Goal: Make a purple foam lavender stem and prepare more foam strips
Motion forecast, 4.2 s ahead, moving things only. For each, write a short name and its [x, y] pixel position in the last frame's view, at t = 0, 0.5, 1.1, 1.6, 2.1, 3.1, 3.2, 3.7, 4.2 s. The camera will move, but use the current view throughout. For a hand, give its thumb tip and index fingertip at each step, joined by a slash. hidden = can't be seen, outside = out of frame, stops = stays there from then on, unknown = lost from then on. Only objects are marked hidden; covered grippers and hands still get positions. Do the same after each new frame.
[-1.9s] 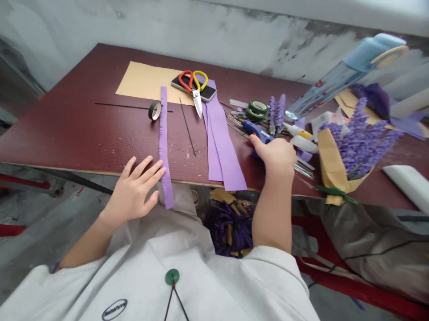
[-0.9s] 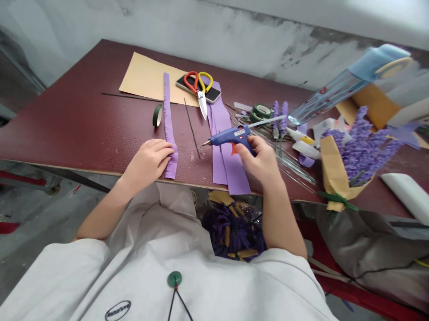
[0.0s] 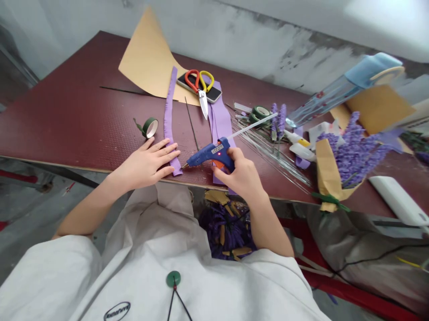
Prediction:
left hand: [174, 168]/[179, 151] [164, 160]/[167, 136] [172, 174]/[181, 167] [169, 179]/[176, 178] stops
right hand: [213, 168]/[222, 155] [213, 168]/[222, 155] [215, 167]/[218, 156] [214, 169]/[218, 156] [214, 170]/[218, 158] [212, 171]/[219, 159] [211, 172]/[219, 160] [218, 171]/[220, 159] [222, 174]/[225, 155]

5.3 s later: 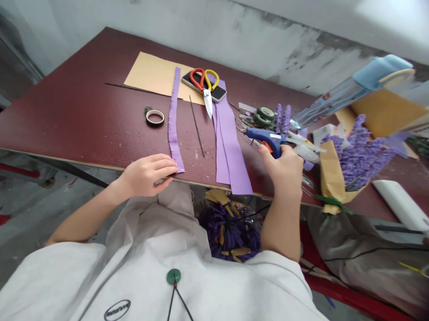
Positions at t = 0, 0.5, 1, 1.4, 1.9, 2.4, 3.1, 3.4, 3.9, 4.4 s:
blue hot glue gun: [268, 138] [260, 142] [263, 144] stops
dark green wire stem: [196, 126] [196, 126] [196, 126] [195, 127] [197, 124] [205, 131] [205, 131] [228, 149] [227, 159] [228, 159]
left hand: [171, 177]/[180, 173] [176, 179]/[181, 169] [173, 178]/[176, 173] [167, 175]/[172, 174] [163, 169]/[174, 164] [159, 166]/[170, 162] [179, 179]/[176, 167] [173, 173]/[175, 174] [173, 171]/[176, 175] [178, 176]/[176, 168]
right hand: [258, 147]/[268, 152] [250, 145]/[260, 142] [208, 142]/[200, 146] [199, 148]/[200, 153] [203, 148]/[201, 154] [210, 145]/[202, 147] [186, 162]/[181, 169] [187, 168]/[182, 173] [186, 171]/[180, 174] [190, 167]/[185, 170]

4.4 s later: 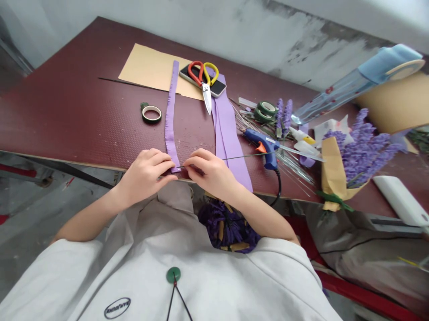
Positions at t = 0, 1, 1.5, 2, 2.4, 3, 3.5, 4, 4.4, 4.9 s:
dark green wire stem: [228, 159] [226, 167] [226, 170] [227, 168] [224, 161] [223, 161] [223, 165] [224, 164] [225, 161] [223, 165]
left hand: [176, 175]/[174, 167] [168, 176]/[170, 175] [170, 177]/[170, 177] [169, 175]/[168, 178] [170, 172]/[167, 173] [169, 177]/[173, 175] [168, 176]/[171, 174] [170, 174]/[169, 173] stops
right hand: [189, 166]/[183, 169] [180, 181]/[179, 178] [181, 180]/[178, 179] [179, 178]/[180, 181] [178, 172]/[185, 177] [178, 172]/[180, 176] [177, 177]/[175, 176] [176, 170]/[175, 173] stops

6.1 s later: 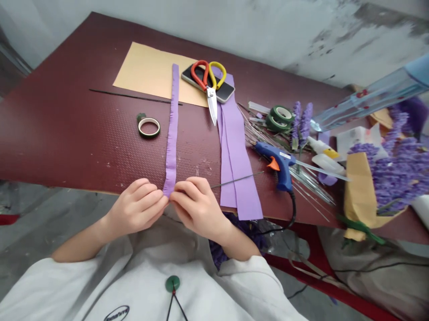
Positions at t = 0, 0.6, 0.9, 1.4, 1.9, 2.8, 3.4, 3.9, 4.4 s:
dark green wire stem: [224, 184] [224, 185] [226, 189] [224, 186] [196, 193] [210, 188] stops
red and yellow scissors: [211, 92] [211, 92] [211, 92] [211, 92] [211, 92] [202, 74] [162, 91] stops
right hand: [175, 202]/[169, 201] [172, 197]/[171, 200] [175, 201]/[172, 202] [175, 196]/[171, 199] [208, 183]/[199, 178] [202, 88]/[210, 96] [196, 56]/[199, 74] [211, 59]/[208, 80] [209, 62]/[207, 82]

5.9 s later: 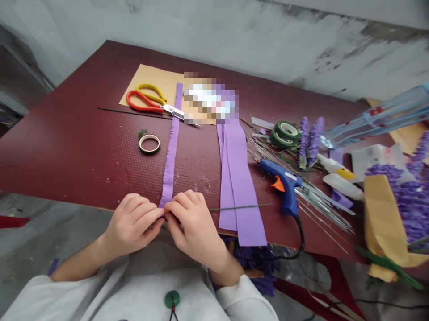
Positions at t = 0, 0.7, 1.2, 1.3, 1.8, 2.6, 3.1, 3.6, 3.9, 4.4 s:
dark green wire stem: [221, 209] [220, 210] [218, 201] [218, 200] [220, 198] [222, 209] [220, 210] [221, 216] [223, 217] [225, 214]
left hand: [160, 215]/[164, 213] [159, 219]/[165, 221] [158, 212]/[161, 217] [158, 211]/[161, 216] [159, 214]/[163, 216] [158, 219]/[163, 222] [160, 219]/[167, 217] [160, 218]/[163, 215] stops

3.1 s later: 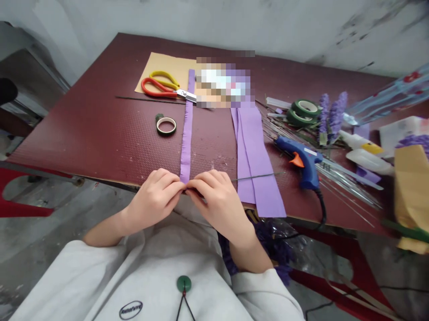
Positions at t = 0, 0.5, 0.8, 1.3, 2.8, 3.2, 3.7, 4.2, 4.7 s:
dark green wire stem: [238, 179] [239, 185] [240, 186] [242, 185] [240, 175] [238, 175] [235, 175] [233, 173] [231, 169]
left hand: [179, 190]/[185, 189] [179, 190]/[182, 187] [177, 191]/[181, 188] [174, 192]/[181, 188] [181, 188]/[181, 186] [178, 186]/[183, 185] [178, 186]/[180, 185] stops
right hand: [189, 190]/[186, 190] [187, 186]/[186, 190] [186, 187]/[186, 191] [186, 187]/[187, 192] [188, 184]/[188, 189] [187, 184]/[187, 187] [186, 181]/[184, 187] [187, 183]/[183, 185] [185, 179]/[182, 184]

